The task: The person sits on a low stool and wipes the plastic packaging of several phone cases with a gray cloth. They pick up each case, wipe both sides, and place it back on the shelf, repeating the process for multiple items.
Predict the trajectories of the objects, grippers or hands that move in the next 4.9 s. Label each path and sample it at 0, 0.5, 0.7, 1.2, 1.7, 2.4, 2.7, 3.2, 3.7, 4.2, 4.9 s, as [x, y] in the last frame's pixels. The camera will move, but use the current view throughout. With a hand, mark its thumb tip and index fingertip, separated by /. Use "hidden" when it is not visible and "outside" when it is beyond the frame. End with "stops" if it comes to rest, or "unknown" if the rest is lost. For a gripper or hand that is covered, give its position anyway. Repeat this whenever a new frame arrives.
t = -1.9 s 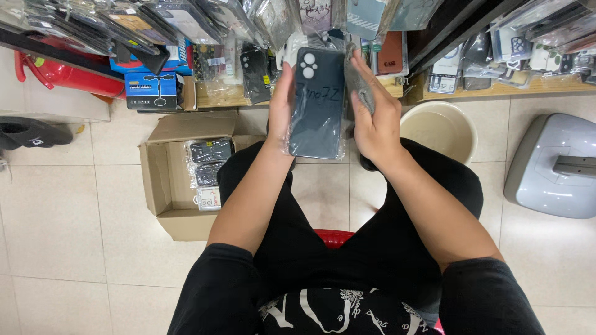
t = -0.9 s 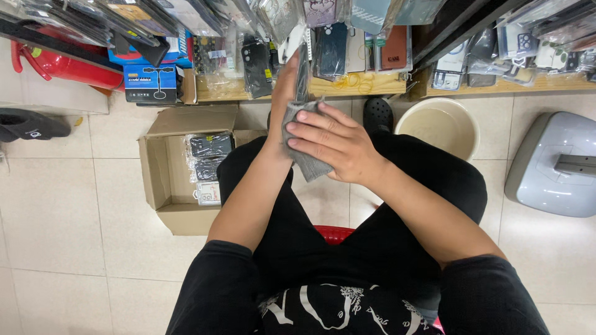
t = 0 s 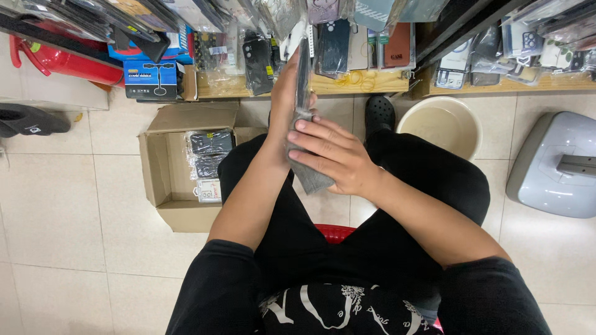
gray cloth: [312, 158] [347, 103] [371, 81] [371, 88] [362, 92] [404, 64] [355, 85] [390, 78] [366, 89] [405, 74] [341, 102]
dark blue phone case in plastic bag: [303, 95] [324, 127] [335, 127] [311, 76] [335, 84] [341, 88] [341, 88] [340, 87] [328, 80] [302, 54] [348, 56]
left hand: [296, 63]/[303, 50] [328, 81]/[344, 68] [342, 90]/[357, 77] [281, 66]/[292, 59] [322, 81]/[331, 50] [327, 82]/[332, 58] [352, 102]/[354, 89] [330, 79]/[325, 49] [320, 67]/[332, 60] [272, 56]/[310, 27] [306, 81]/[334, 77]
right hand: [314, 177]/[290, 153] [331, 132]/[325, 91] [378, 81]/[367, 55] [376, 89]/[371, 60] [360, 99]/[368, 59] [432, 57]/[415, 45] [333, 139]/[337, 85] [404, 54]/[391, 48] [394, 63]/[374, 53] [418, 80]/[415, 51] [323, 152]/[316, 91]

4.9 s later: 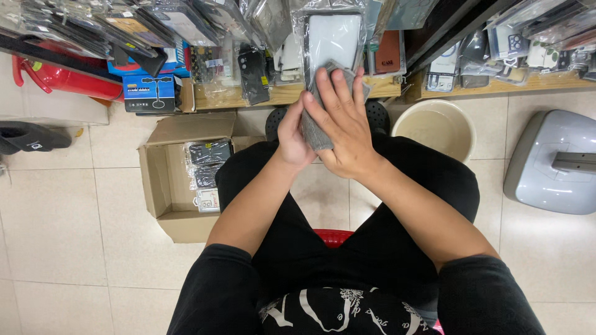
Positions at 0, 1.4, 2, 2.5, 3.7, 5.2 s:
gray cloth: [328, 104] [353, 111] [350, 96] [379, 81] [375, 93] [321, 107]
dark blue phone case in plastic bag: [333, 61] [309, 53] [287, 52] [353, 71] [351, 78] [311, 54]
left hand: [295, 86]/[321, 81] [307, 86]/[296, 42] [308, 89]/[294, 59] [345, 110]/[344, 79] [344, 103]/[349, 85] [288, 79]/[287, 56]
right hand: [313, 153]/[303, 95] [346, 89]/[352, 92] [343, 96]/[345, 66] [377, 72]/[384, 42] [377, 65]/[381, 41] [305, 134]/[293, 105]

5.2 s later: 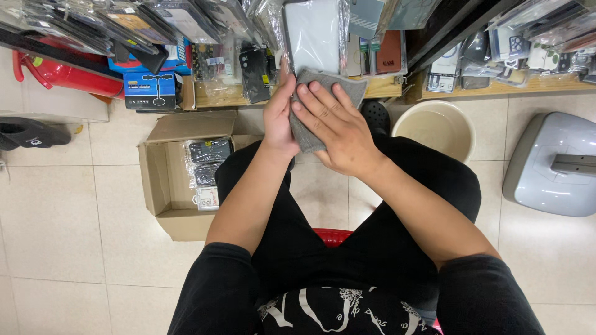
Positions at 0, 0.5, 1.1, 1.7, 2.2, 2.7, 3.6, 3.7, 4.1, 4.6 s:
gray cloth: [323, 107] [372, 59] [358, 70] [384, 67] [366, 65] [414, 42] [411, 47] [416, 49] [356, 75] [387, 66]
dark blue phone case in plastic bag: [314, 54] [352, 111] [335, 72] [340, 61] [340, 102] [348, 72] [361, 81] [364, 83] [337, 126] [333, 113]
left hand: [290, 79]/[290, 56] [345, 103]/[351, 75] [300, 81]/[334, 56] [322, 104]/[325, 58] [335, 113]/[336, 77] [323, 95]/[323, 55] [336, 125]/[337, 61] [337, 129]/[349, 65] [348, 105]/[347, 87] [341, 96]/[339, 79]
right hand: [307, 134]/[296, 104] [364, 75]/[371, 36] [354, 97]/[351, 60] [388, 83]/[392, 53] [345, 78]/[348, 55] [407, 65]/[420, 32] [416, 51]/[420, 15] [424, 52]/[419, 22] [361, 87]/[354, 59] [408, 53]/[385, 60]

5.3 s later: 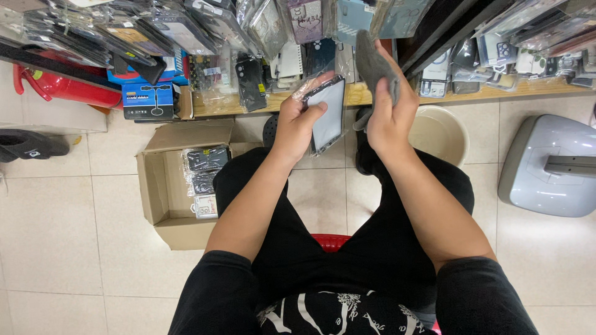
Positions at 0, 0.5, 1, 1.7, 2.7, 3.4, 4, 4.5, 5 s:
gray cloth: [374, 73] [337, 95] [370, 84] [348, 96] [378, 83] [306, 121] [291, 150] [335, 112] [317, 131]
dark blue phone case in plastic bag: [326, 114] [328, 113] [329, 113] [329, 128] [317, 106] [306, 78] [252, 76] [266, 79] [268, 78]
left hand: [324, 105]/[332, 75] [331, 114]/[340, 98] [334, 106]/[339, 74] [329, 119]/[335, 97] [301, 85]/[328, 74] [279, 92]/[305, 82] [220, 65]/[256, 32] [233, 75]/[261, 38] [282, 78]/[253, 52]
right hand: [383, 77]/[380, 49] [328, 110]/[318, 89] [384, 75]/[372, 75] [354, 94]/[338, 74] [411, 73]/[381, 58] [294, 169]/[278, 123] [294, 169]/[278, 150] [346, 92]/[343, 94] [319, 116]/[308, 131]

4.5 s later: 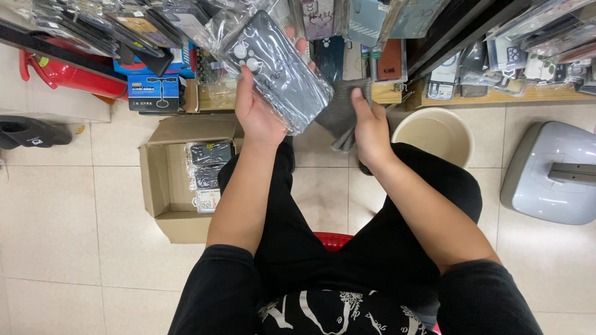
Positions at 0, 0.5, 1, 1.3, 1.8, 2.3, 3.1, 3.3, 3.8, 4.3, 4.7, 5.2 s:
gray cloth: [345, 110] [326, 128] [355, 98] [360, 94] [385, 89] [372, 88] [378, 88] [380, 87] [379, 85] [379, 83] [382, 63] [358, 63]
dark blue phone case in plastic bag: [277, 73] [280, 71] [297, 77] [314, 92] [331, 119] [311, 126] [333, 95] [323, 87] [320, 85] [302, 83] [335, 98] [337, 127]
left hand: [246, 68]/[275, 31] [295, 73]/[267, 45] [307, 86]/[289, 50] [329, 98]/[311, 48] [331, 110]/[341, 97] [293, 101]/[327, 76] [312, 68]/[316, 73] [320, 88]/[313, 79] [311, 87]/[306, 78] [286, 59]/[290, 50] [331, 77]/[332, 69] [332, 87]/[355, 66]
right hand: [357, 90]/[353, 92] [329, 113]/[317, 127] [365, 86]/[355, 88] [371, 80]/[362, 86] [388, 63]/[376, 77] [384, 66]/[375, 79] [391, 61]/[375, 75] [392, 60]/[376, 75] [397, 65]/[383, 65] [401, 62]/[388, 60] [385, 87]/[379, 55] [340, 109]/[340, 59]

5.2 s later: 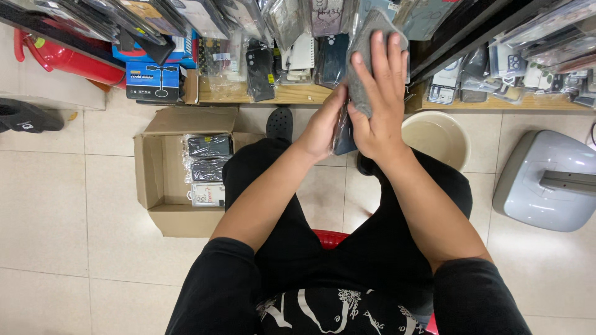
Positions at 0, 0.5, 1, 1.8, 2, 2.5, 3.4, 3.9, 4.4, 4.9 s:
gray cloth: [372, 61] [306, 112] [342, 119] [377, 69] [377, 67] [389, 63] [398, 58] [411, 54] [400, 102] [404, 64]
dark blue phone case in plastic bag: [344, 126] [293, 35] [252, 58] [260, 76] stops
dark blue phone case in plastic bag: [332, 60] [332, 60] [332, 60] [332, 60] [332, 60] [332, 60] [339, 56] [339, 62] [379, 95] [368, 58]
left hand: [342, 85]/[365, 64] [260, 29]/[309, 11] [241, 52]/[242, 32] [255, 73]/[246, 68] [258, 70]/[237, 56] [337, 79]/[318, 72] [320, 84]/[319, 78] [317, 79]/[318, 89] [347, 114]/[346, 110] [321, 99]/[326, 93]
right hand: [352, 107]/[355, 56] [301, 149]/[287, 122] [343, 104]/[365, 126] [387, 57]/[394, 79] [387, 55]/[395, 78] [405, 47]/[412, 77] [413, 41]/[420, 73] [431, 28]/[431, 62] [418, 73]/[417, 90] [409, 45]/[399, 62]

